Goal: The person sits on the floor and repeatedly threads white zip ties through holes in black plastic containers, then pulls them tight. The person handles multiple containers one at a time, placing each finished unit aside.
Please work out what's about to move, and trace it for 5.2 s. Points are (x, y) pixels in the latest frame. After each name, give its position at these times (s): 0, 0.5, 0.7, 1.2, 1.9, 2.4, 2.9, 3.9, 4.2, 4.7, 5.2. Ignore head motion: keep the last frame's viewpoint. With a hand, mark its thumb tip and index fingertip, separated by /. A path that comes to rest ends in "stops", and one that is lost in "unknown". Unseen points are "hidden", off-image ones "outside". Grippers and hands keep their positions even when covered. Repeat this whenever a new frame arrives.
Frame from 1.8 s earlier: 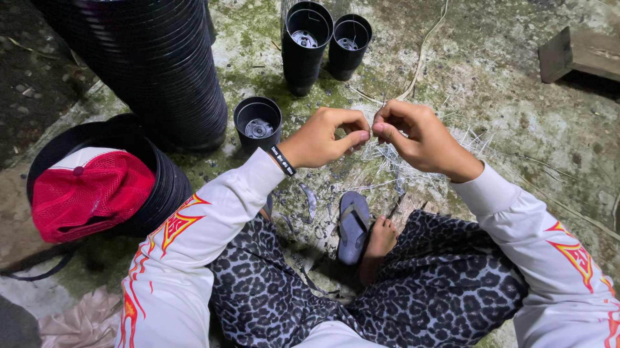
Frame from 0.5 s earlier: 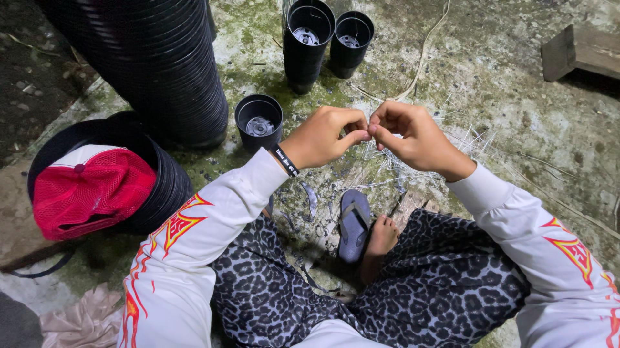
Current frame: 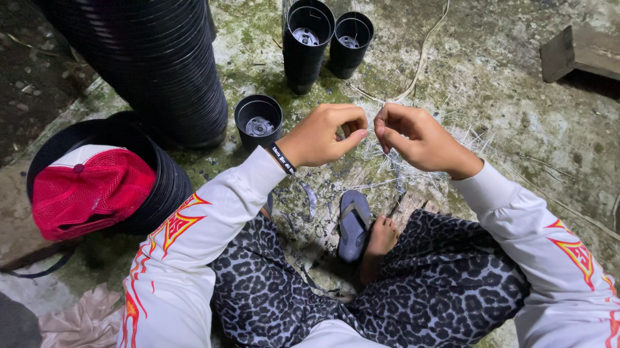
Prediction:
white wire hanger ties: (372, 130) (370, 123) (372, 121) (371, 123) (357, 120) (357, 118) (313, 74) (300, 75) stops
left hand: (365, 134)/(359, 129) (368, 126)/(372, 114) (367, 123)/(370, 116) (371, 122)/(372, 118) (355, 104)/(338, 119) (358, 106)/(355, 108) (306, 59)/(306, 65) (295, 63)/(296, 74) (297, 66)/(300, 69) (293, 66)/(297, 74) (290, 64)/(296, 59)
right hand: (378, 131)/(379, 135) (373, 138)/(371, 140) (372, 140)/(365, 138) (369, 132)/(365, 133) (357, 129)/(367, 132) (358, 131)/(356, 121) (371, 163)/(364, 170) (411, 148)/(425, 154) (418, 150)/(417, 166) (424, 161)/(439, 173) (416, 150)/(424, 158)

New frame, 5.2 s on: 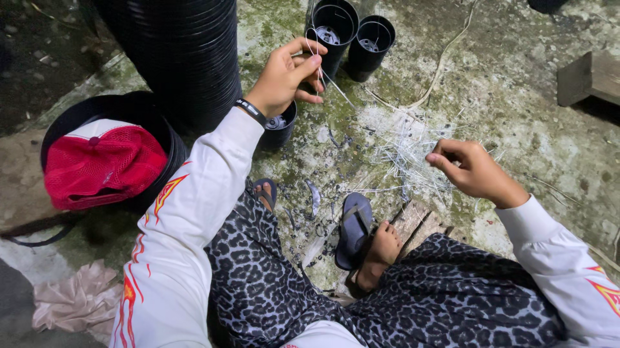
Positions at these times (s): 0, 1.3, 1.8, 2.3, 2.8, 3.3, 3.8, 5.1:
black plastic pot: (279, 123) (279, 123) (279, 123) (279, 123) (279, 123) (279, 123) (266, 114) (307, 99)
white wire hanger ties: (325, 75) (325, 62) (343, 76) (391, 125) (456, 120) (468, 111) (461, 115) (474, 85)
left hand: (317, 59)/(323, 55) (312, 44)/(320, 46) (339, 69)/(346, 66) (394, 133)/(387, 121) (358, 150)/(351, 157) (344, 132)/(332, 138) (323, 132)/(317, 127) (290, 123)/(301, 116)
right hand: (430, 159)/(438, 167) (419, 158)/(425, 169) (413, 156)/(412, 146) (398, 132)/(395, 131) (468, 96)/(465, 106) (503, 95)/(498, 109) (471, 110)/(466, 118) (523, 81)/(515, 90)

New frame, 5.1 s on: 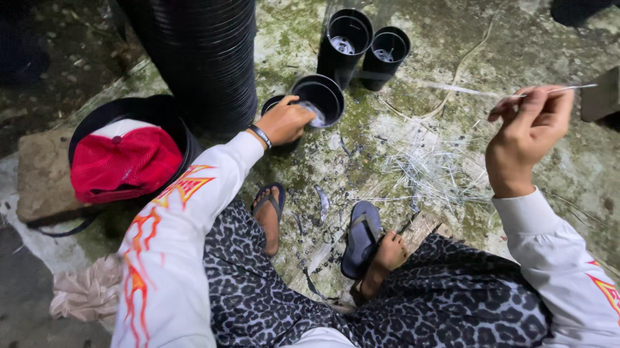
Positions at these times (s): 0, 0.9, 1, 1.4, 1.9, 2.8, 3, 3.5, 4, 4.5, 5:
black plastic pot: (316, 102) (377, 124) (373, 124) (368, 122) (370, 122) (402, 104) (402, 98) (389, 80) (377, 83) (391, 116) (405, 118)
white wire hanger ties: (484, 94) (475, 107) (468, 107) (479, 102) (469, 102) (445, 107) (438, 113) (413, 117) (417, 127) (422, 119) (428, 118)
left hand: (301, 126)/(312, 119) (342, 152)/(351, 141) (343, 150)/(350, 141) (338, 152)/(345, 144) (340, 152)/(348, 147) (356, 144)/(367, 132) (356, 138)/(366, 128) (350, 124)/(358, 114) (346, 123)/(352, 113) (343, 133)/(349, 126) (343, 132)/(351, 127)
right hand: (536, 91)/(527, 100) (499, 92)/(491, 100) (491, 92)/(484, 95) (513, 87)/(504, 94) (495, 89)/(489, 93) (431, 114)/(430, 99) (424, 119)/(429, 90) (408, 140)/(410, 116) (415, 136)/(416, 141) (426, 131)/(424, 127) (432, 127)/(429, 124)

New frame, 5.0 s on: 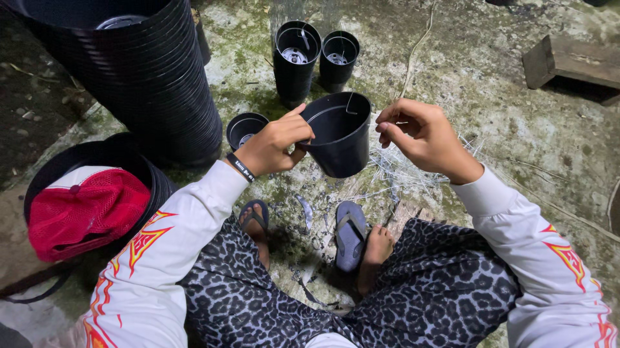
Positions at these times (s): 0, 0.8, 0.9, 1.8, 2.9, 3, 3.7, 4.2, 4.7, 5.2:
black plastic pot: (337, 133) (335, 122) (334, 120) (339, 124) (350, 117) (350, 116) (351, 113) (354, 116) (369, 139) (370, 140)
white wire hanger ties: (378, 120) (378, 116) (378, 111) (445, 40) (416, 22) (407, 6) (458, 36) (457, 35) (440, 26) (429, 33)
left hand: (303, 146)/(309, 141) (307, 141)/(315, 144) (307, 141)/(315, 145) (330, 157)/(331, 158) (349, 152)/(348, 153) (349, 152)/(347, 153) (353, 146)/(351, 148) (357, 153)/(357, 151) (317, 107)/(303, 94) (320, 117)/(329, 123)
right hand: (383, 127)/(381, 126) (377, 119)/(378, 115) (381, 115)/(377, 113) (372, 124)/(382, 101) (378, 100)/(386, 93) (378, 100)/(387, 91) (375, 100)/(382, 98) (380, 98)/(386, 101) (390, 116)/(396, 119) (392, 118)/(400, 121)

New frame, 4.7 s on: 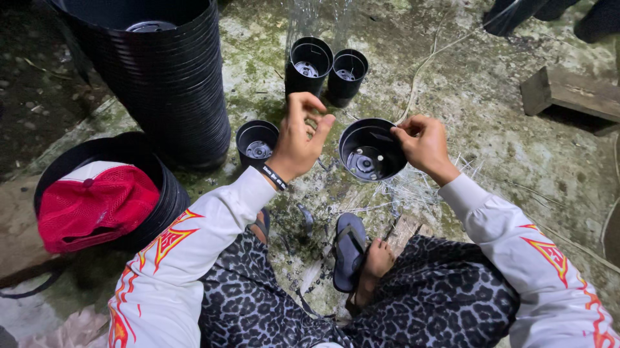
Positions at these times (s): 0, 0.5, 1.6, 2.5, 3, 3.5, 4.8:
black plastic pot: (373, 150) (374, 151) (385, 185) (386, 182) (380, 179) (384, 194) (370, 198)
white wire hanger ties: (446, 48) (435, 54) (427, 86) (435, 87) (381, 148) (374, 149) (354, 100)
left hand: (330, 116)/(317, 102) (331, 126)/(340, 132) (363, 164)/(366, 156) (365, 170)/(366, 162) (361, 177)/(357, 167) (352, 214)/(350, 198) (358, 211)/(352, 203)
right hand: (394, 129)/(400, 133) (396, 132)/(403, 135) (388, 149)/(392, 152) (389, 147)/(395, 149) (387, 147)/(391, 149) (377, 163)/(380, 163) (381, 141)/(373, 142)

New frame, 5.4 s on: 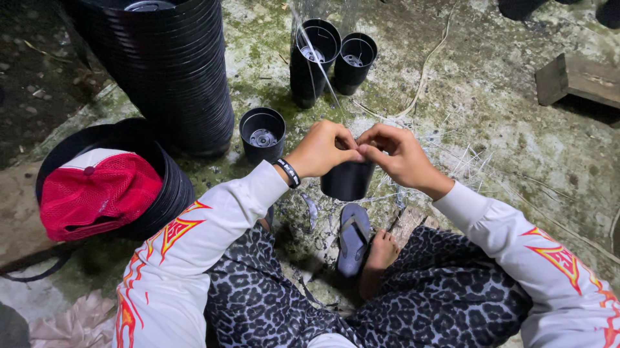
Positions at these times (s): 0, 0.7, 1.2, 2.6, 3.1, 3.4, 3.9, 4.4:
black plastic pot: (348, 174) (353, 173) (358, 171) (354, 175) (352, 128) (344, 119) (340, 120) (371, 133)
white wire hanger ties: (325, 77) (324, 74) (328, 71) (390, 76) (362, 74) (351, 81) (348, 91) (380, 127)
left hand: (360, 157)/(354, 152) (358, 129)/(351, 139) (361, 126)/(354, 136) (356, 164)/(349, 149) (364, 157)/(357, 144) (365, 153)/(357, 149) (367, 155)/(360, 157) (363, 153)/(369, 123)
right hand: (362, 149)/(359, 145) (363, 146)/(365, 138) (367, 150)/(365, 142) (376, 158)/(377, 157) (378, 140)/(383, 143) (379, 139)/(385, 140) (373, 139)/(365, 129) (400, 134)/(389, 129)

